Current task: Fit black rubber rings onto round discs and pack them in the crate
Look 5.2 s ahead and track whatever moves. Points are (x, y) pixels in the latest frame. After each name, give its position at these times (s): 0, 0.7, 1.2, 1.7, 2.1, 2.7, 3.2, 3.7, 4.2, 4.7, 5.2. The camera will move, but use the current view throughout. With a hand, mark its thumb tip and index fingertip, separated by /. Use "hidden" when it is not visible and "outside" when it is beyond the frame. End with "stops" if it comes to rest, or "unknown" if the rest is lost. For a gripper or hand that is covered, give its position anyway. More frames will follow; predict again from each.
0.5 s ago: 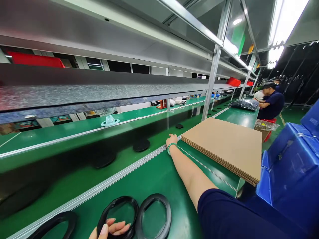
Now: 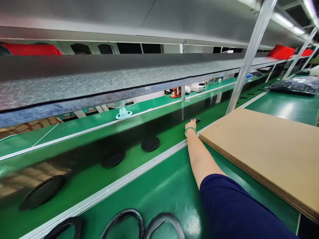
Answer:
round black disc: (195, 121) (161, 162) (147, 185) (132, 193) (124, 194) (148, 184) (146, 186) (144, 186) outside outside outside
right hand: (188, 123)/(190, 119) (161, 155)/(154, 153) (148, 175)/(151, 176) (148, 184)/(146, 178) (138, 192)/(123, 194) (150, 179)/(142, 180) (146, 188)/(142, 185) (142, 187)/(142, 187) outside outside outside

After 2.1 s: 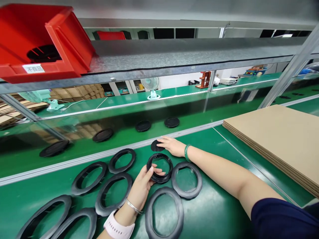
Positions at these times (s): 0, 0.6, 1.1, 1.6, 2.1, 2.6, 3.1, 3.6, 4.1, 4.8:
black rubber ring: (159, 168) (159, 165) (160, 163) (156, 162) (156, 164) stops
round black disc: (158, 145) (174, 145) (172, 146) (172, 144) (157, 163) (159, 164) (159, 165) stops
left hand: (154, 166)/(156, 166) (154, 167)/(155, 166) (158, 169)/(156, 168) (160, 174)/(149, 168) (160, 177)/(153, 165) stops
right hand: (167, 147)/(158, 145) (176, 142)/(170, 141) (172, 147)/(170, 144) (170, 145)/(170, 144) (158, 165)/(158, 165) (159, 167)/(162, 166) (160, 167)/(161, 166) (160, 169)/(157, 166) (160, 170)/(154, 166) (160, 167)/(158, 167)

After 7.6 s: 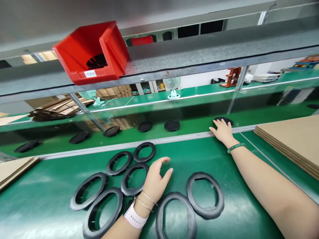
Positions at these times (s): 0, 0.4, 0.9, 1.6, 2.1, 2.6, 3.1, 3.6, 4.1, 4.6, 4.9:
black rubber ring: (145, 152) (145, 152) (145, 152) (145, 152) (145, 152) (145, 152) (145, 152) (221, 180) (217, 185) stops
black rubber ring: (119, 163) (119, 163) (119, 163) (181, 155) (195, 150) (195, 150) (191, 152) (196, 155) (192, 156) stops
black rubber ring: (135, 179) (135, 179) (164, 188) (180, 182) stops
black rubber ring: (88, 191) (88, 191) (88, 191) (88, 191) (109, 168) (165, 155) stops
black rubber ring: (103, 213) (103, 213) (103, 213) (103, 213) (113, 191) (148, 187) stops
black rubber ring: (205, 195) (205, 195) (232, 224) (236, 225) (236, 225) (236, 225) (236, 225) (250, 231) (252, 233) stops
black rubber ring: (176, 219) (176, 219) (181, 229) (190, 224) stops
left hand: (169, 168)/(168, 159) (169, 172)/(164, 158) (168, 174)/(167, 160) (160, 169)/(162, 154) (123, 169)/(119, 161) (170, 170)/(171, 158) (172, 173)/(173, 158) stops
right hand: (210, 128)/(213, 122) (197, 137)/(196, 132) (197, 137)/(196, 132) (196, 137)/(194, 132) (197, 137)/(194, 133) (197, 137)/(194, 133) (187, 153)/(181, 142) (188, 149)/(184, 147) (184, 150)/(182, 148) stops

